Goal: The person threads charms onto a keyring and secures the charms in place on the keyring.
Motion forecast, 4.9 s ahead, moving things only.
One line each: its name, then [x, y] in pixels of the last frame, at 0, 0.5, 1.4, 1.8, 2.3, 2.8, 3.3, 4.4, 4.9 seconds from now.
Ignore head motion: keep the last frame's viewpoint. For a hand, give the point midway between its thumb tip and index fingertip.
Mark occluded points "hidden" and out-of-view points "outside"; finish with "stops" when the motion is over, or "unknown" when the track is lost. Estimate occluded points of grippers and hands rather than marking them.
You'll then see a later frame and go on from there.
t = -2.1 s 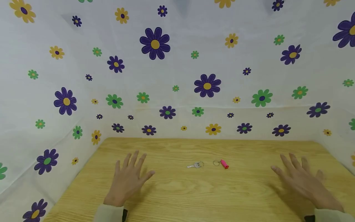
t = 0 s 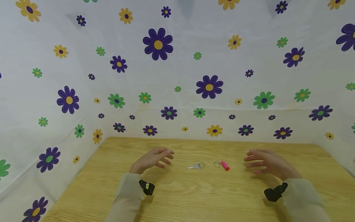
left hand: [173, 151] [177, 151] [185, 151] [189, 151] [193, 156] [195, 161] [196, 161] stops
right hand: [246, 152] [240, 151] [230, 150] [227, 151] [225, 157] [224, 159] stops

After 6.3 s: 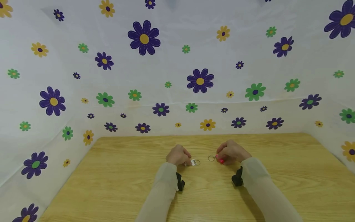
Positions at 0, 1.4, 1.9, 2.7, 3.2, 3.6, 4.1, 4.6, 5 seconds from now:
silver key with ring: [193, 162] [191, 158] [191, 158] [192, 157] [194, 158] [196, 156] [197, 157] [196, 156] [199, 156]
pink charm with keyring: [220, 160] [226, 155] [228, 156] [227, 155] [226, 156] [225, 157] stops
left hand: [192, 160] [193, 156] [194, 155] [194, 155] [196, 155] [198, 154] [199, 154] stops

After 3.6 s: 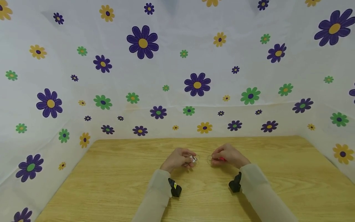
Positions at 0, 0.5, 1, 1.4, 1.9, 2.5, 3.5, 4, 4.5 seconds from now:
pink charm with keyring: [221, 159] [222, 161] [221, 162] [220, 160] [218, 160] [214, 161] [214, 160] stops
right hand: [212, 155] [212, 157] [210, 158] [209, 156] [207, 155] [203, 156] [203, 155] [202, 152] [201, 152]

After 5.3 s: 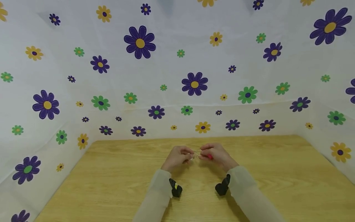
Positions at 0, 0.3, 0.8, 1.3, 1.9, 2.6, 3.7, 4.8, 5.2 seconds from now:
pink charm with keyring: [210, 157] [211, 160] [211, 161] [209, 160] [209, 160] [207, 160] [206, 160] [211, 161] [214, 164]
right hand: [200, 150] [201, 155] [201, 156] [201, 153] [200, 154] [200, 152] [197, 153] [200, 154] [205, 157]

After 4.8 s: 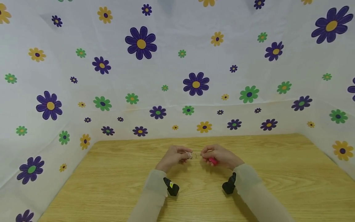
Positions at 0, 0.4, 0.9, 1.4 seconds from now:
right hand: [202, 154] [206, 157] [210, 157] [210, 155]

